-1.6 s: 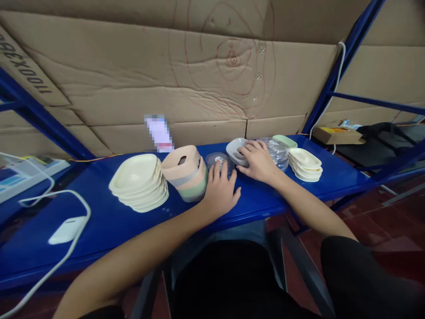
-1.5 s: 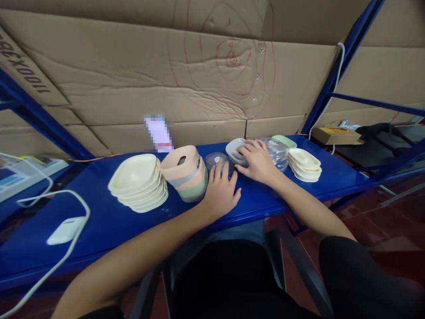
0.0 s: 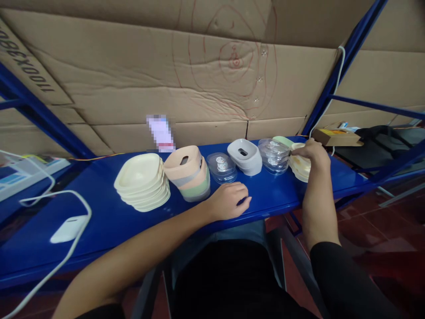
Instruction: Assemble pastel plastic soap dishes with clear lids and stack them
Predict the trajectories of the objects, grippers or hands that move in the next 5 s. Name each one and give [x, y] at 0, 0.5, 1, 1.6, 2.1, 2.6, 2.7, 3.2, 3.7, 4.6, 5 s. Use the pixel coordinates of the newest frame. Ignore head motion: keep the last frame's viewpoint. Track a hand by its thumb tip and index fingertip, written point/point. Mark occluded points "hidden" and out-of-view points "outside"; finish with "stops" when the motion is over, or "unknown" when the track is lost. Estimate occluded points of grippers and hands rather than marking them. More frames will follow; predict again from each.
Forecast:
cream soap dish tray: hidden [265, 143] [236, 166] [236, 174] [235, 173] [230, 169] [229, 168] [228, 172] hidden hidden hidden
gray soap dish shell: [244, 152] [244, 152] [244, 152] [244, 152] [244, 151] [243, 141] [243, 142] [230, 161] [230, 163] [234, 168] [235, 168]
left hand: [250, 198]/[247, 203] [249, 192]/[246, 172] [252, 191]/[238, 161] [250, 191]/[242, 171] [248, 188]/[241, 173] [245, 178]/[236, 170] [244, 176]/[237, 167] [243, 175]/[238, 160] [240, 173]/[235, 158] [245, 179]/[235, 166] [245, 179]/[235, 166]

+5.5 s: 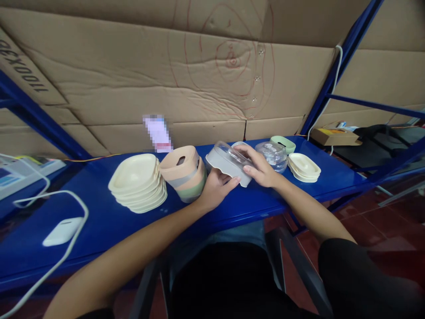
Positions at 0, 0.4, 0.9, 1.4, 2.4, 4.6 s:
gray soap dish shell: [227, 167] [227, 166] [226, 166] [226, 167] [229, 166] [308, 150]
clear plastic lid: [232, 156] [231, 157] [230, 157] [230, 156] [239, 159] [307, 144]
left hand: [241, 178]/[233, 161] [241, 178]/[233, 160] [240, 178]/[232, 161] [240, 178]/[232, 160] [243, 184]/[235, 161] [244, 193]/[245, 172]
right hand: [240, 170]/[231, 151] [240, 170]/[231, 151] [239, 171]/[230, 151] [239, 172]/[230, 151] [238, 186]/[229, 148] [297, 150]/[312, 142]

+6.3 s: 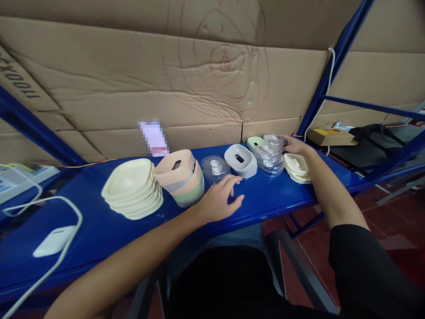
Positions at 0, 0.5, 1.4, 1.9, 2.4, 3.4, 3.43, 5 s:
green soap dish shell: [256, 143] [256, 143] [250, 141] [252, 139] [250, 129] [296, 158] [296, 158] [287, 121]
cream soap dish tray: [296, 164] [296, 164] [296, 164] [296, 164] [296, 164] [296, 164] [296, 164] [278, 137]
left hand: [240, 196]/[243, 182] [240, 196]/[243, 184] [240, 196]/[244, 185] [240, 196]/[244, 185] [240, 196]/[244, 186] [240, 197]/[244, 185] [240, 197]/[244, 185] [241, 192]/[238, 172]
right hand: [279, 152]/[277, 137] [283, 141]/[285, 141] [239, 149]/[250, 148] [245, 149]/[255, 147] [248, 140]/[254, 140] [285, 156]/[297, 160] [286, 154]/[298, 159] [270, 140]/[284, 104]

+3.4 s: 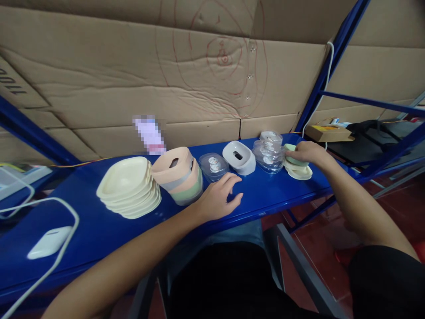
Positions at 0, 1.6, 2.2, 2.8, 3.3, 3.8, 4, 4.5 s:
green soap dish shell: [295, 155] [289, 116] [226, 155] [226, 158] [225, 159] [224, 165] [226, 168] [227, 170]
cream soap dish tray: [297, 166] [278, 134] [220, 158] [219, 160] [220, 163] hidden hidden hidden
left hand: [239, 194]/[243, 182] [240, 190]/[237, 169] [238, 180]/[229, 162] [238, 181]/[228, 163] [239, 182]/[229, 167] [239, 181]/[231, 162] [239, 181]/[230, 164] [239, 181]/[230, 166]
right hand: [284, 151]/[296, 156] [269, 136]/[283, 100] [232, 180]/[226, 138] [231, 182]/[224, 144] [229, 184]/[220, 145] [230, 185]/[217, 150] [239, 151]/[229, 152] [255, 148]/[269, 143]

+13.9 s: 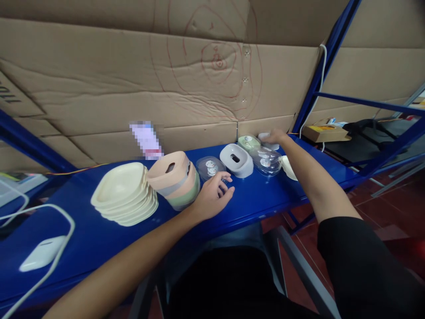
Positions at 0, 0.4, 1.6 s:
right hand: [259, 141]/[268, 137] [261, 134]/[271, 134] [257, 156]/[270, 151]

